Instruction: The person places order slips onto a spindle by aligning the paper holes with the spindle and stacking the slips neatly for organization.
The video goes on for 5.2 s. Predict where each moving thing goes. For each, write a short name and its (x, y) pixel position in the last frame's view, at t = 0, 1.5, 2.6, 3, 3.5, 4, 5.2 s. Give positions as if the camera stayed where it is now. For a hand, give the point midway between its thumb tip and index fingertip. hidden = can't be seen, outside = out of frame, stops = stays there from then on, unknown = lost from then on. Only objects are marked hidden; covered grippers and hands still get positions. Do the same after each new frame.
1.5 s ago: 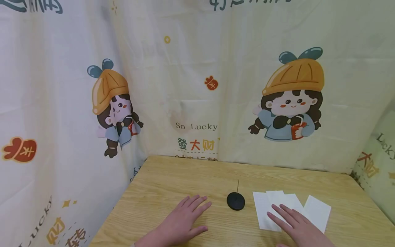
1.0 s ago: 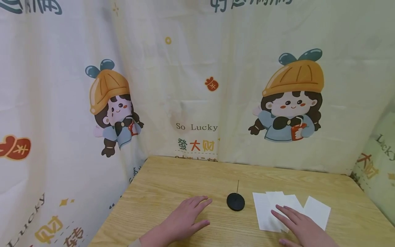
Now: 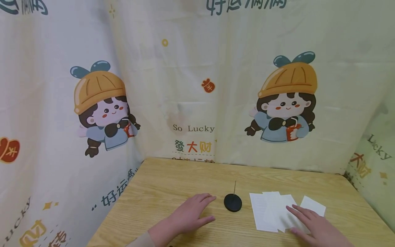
white paper order slip: (312, 209) (312, 209) (306, 215) (306, 214) (309, 216) (314, 217) (319, 210)
left hand: (216, 210) (223, 200) (231, 202) stops
right hand: (291, 222) (315, 213) (321, 213) (321, 213) (319, 217) (321, 215) (328, 195)

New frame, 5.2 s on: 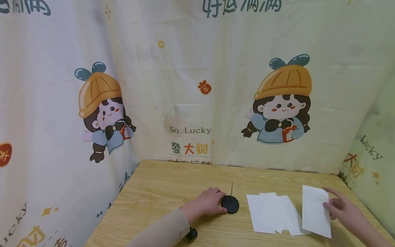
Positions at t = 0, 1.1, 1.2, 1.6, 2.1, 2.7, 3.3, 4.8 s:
white paper order slip: (316, 211) (277, 212) (275, 211) (271, 211) (264, 208) (256, 204) (249, 201) (242, 201)
left hand: (227, 207) (227, 196) (227, 195) (225, 191) (226, 188) (227, 186) (229, 185) (236, 184)
right hand: (323, 196) (281, 196) (280, 195) (277, 195) (269, 191) (262, 189) (255, 185) (248, 186)

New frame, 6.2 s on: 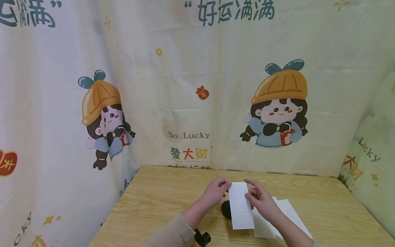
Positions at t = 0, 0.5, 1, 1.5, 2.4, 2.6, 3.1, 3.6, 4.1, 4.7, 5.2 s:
white paper order slip: (241, 205) (240, 205) (240, 206) (241, 206) (241, 208) (242, 209) (240, 212) (241, 214) (240, 218) (241, 222) (242, 224)
left hand: (232, 187) (232, 188) (231, 187) (231, 187) (232, 190) (231, 191) (231, 195) (230, 197) (229, 200) (229, 207) (228, 209)
right hand: (246, 189) (247, 190) (247, 190) (247, 190) (247, 192) (247, 193) (246, 197) (245, 199) (244, 202) (244, 206) (244, 209)

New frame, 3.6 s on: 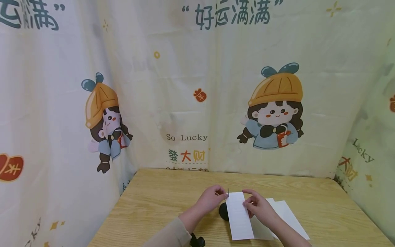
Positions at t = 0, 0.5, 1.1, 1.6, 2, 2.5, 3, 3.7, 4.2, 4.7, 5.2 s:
white paper order slip: (239, 215) (238, 219) (239, 224) (239, 226) (239, 228) stops
left hand: (227, 198) (227, 202) (227, 208) (226, 211) (225, 213) (225, 210) (225, 213) stops
right hand: (243, 200) (242, 203) (242, 208) (242, 210) (242, 212) (242, 212) (255, 211) (284, 209) (280, 206) (274, 204) (273, 206)

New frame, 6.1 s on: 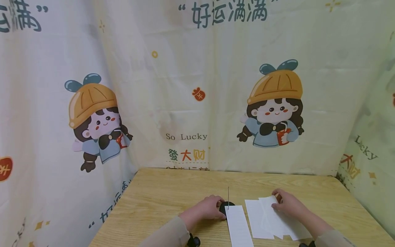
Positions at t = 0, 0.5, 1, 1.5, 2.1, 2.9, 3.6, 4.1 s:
white paper order slip: (275, 216) (276, 214) (276, 212) (277, 212) (274, 211) (264, 211) (253, 209) (247, 203)
left hand: (225, 213) (225, 213) (225, 213) (225, 213) (224, 209) (220, 201) (221, 194) (224, 188)
right hand: (274, 203) (278, 199) (279, 195) (280, 194) (278, 193) (267, 192) (256, 189) (251, 184)

